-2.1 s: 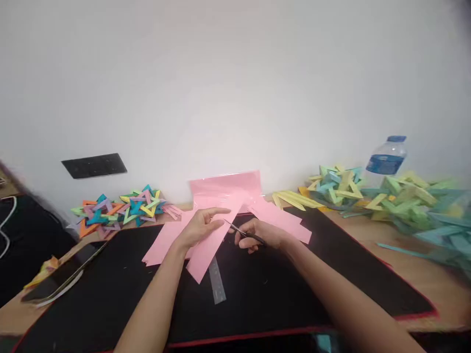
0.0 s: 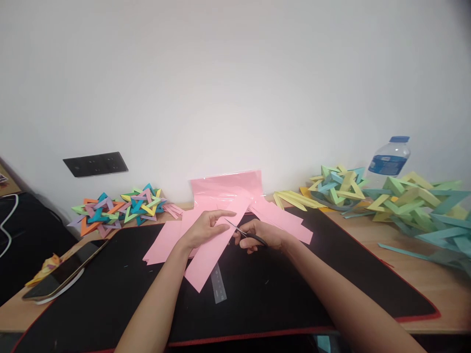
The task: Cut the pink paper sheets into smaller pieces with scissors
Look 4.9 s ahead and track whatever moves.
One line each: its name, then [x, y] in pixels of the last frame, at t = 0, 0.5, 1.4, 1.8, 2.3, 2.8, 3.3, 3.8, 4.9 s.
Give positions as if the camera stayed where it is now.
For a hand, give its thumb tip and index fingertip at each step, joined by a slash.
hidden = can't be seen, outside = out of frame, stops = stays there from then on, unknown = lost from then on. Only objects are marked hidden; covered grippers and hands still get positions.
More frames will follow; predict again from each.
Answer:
black-handled scissors: [244, 233] [245, 234] [244, 233] [244, 233] [244, 233] [244, 233] [244, 234] [243, 233] [251, 220]
narrow pink paper strip: [218, 238] [219, 238] [218, 239] [219, 239] [220, 239] [219, 239] [221, 239] [220, 239] [223, 227]
left hand: [231, 226]/[239, 216] [232, 226]/[238, 215] [232, 227]/[239, 215] [233, 229]/[241, 217] [233, 228]/[240, 216] [234, 228]/[241, 216] [235, 228]/[242, 215] [235, 228]/[242, 215] [218, 204]/[220, 209]
right hand: [240, 246]/[236, 244] [239, 245]/[237, 244] [239, 245]/[237, 245] [240, 248]/[237, 246] [238, 247]/[237, 245] [238, 245]/[237, 245] [238, 246]/[236, 246] [238, 246]/[237, 246] [234, 228]/[240, 202]

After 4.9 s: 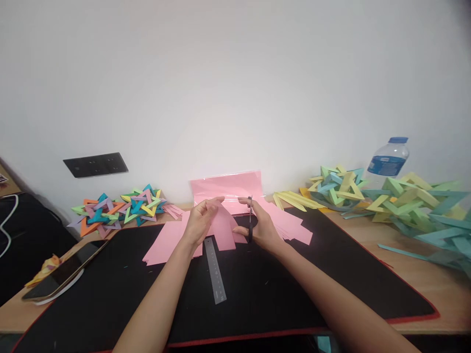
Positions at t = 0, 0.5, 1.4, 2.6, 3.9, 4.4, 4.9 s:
black-handled scissors: [250, 221] [243, 224] [258, 212] [248, 218] [240, 228] [255, 212] [260, 208]
narrow pink paper strip: [223, 227] [229, 224] [264, 218] [283, 226] [283, 226] hidden hidden
large creased pink paper sheet: hidden hidden [203, 216] [213, 215] [214, 216] [219, 201] [225, 201]
left hand: [218, 204]/[220, 210] [217, 201]/[223, 204] [210, 236]/[220, 226] [200, 219]/[196, 214] [212, 216]/[206, 213] [208, 199]/[210, 199] [222, 214]/[219, 205]
right hand: [234, 229]/[240, 203] [235, 228]/[235, 222] [256, 216]/[257, 211] [242, 226]/[242, 216] [234, 239]/[233, 224] [239, 220]/[247, 211] [244, 212]/[252, 208]

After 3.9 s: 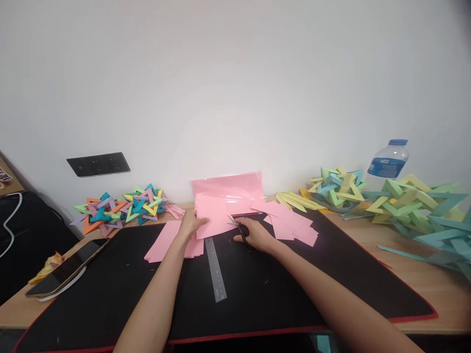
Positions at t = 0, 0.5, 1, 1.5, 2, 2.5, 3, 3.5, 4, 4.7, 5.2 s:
black-handled scissors: [241, 227] [255, 212] [261, 208] [249, 220] [253, 228] [257, 232] stops
large creased pink paper sheet: [215, 216] [220, 201] [226, 201] [213, 225] [209, 222] [214, 227] [214, 227] [213, 235] stops
left hand: [212, 216]/[207, 212] [209, 199]/[211, 199] [223, 214]/[220, 205] [208, 213]/[209, 209] [203, 213]/[203, 209] [208, 217]/[209, 213] stops
right hand: [235, 238]/[234, 224] [240, 219]/[248, 211] [245, 212]/[252, 208] [244, 227]/[242, 232] [252, 241]/[242, 238] [258, 248]/[246, 244] [257, 251]/[245, 243] stops

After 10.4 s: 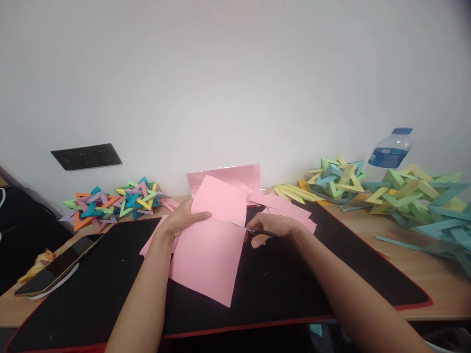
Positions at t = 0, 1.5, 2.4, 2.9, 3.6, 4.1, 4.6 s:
right hand: [253, 249]/[246, 245] [252, 250]/[256, 246] stops

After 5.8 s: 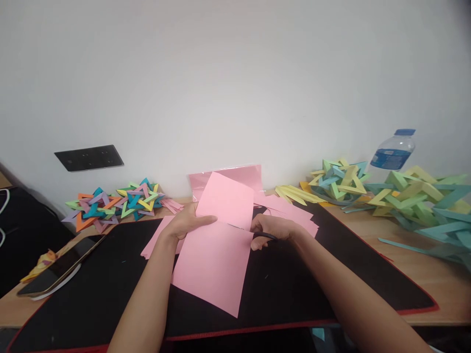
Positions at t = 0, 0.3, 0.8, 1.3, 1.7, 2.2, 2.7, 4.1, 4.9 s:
black-handled scissors: [255, 233] [254, 233] [254, 233] [254, 233] [254, 233] [254, 233] [254, 234] [259, 234] [252, 204]
large creased pink paper sheet: [219, 233] [218, 233] [219, 233] [218, 233] [218, 233] [218, 233] [218, 233] [223, 233] [195, 181]
left hand: [217, 219]/[217, 212] [218, 218]/[216, 210] [218, 218]/[217, 211] [219, 218]/[217, 212] [218, 218]/[217, 213] [218, 218]/[217, 212] [218, 218]/[217, 212] [219, 218]/[218, 211] [173, 183]/[188, 173]
right hand: [252, 251]/[254, 249] [251, 251]/[255, 249] [250, 251]/[254, 249] [251, 251]/[255, 249] [251, 251]/[256, 249] [250, 250]/[256, 249] [250, 250]/[257, 249] [258, 252]/[239, 243] [248, 205]/[245, 204]

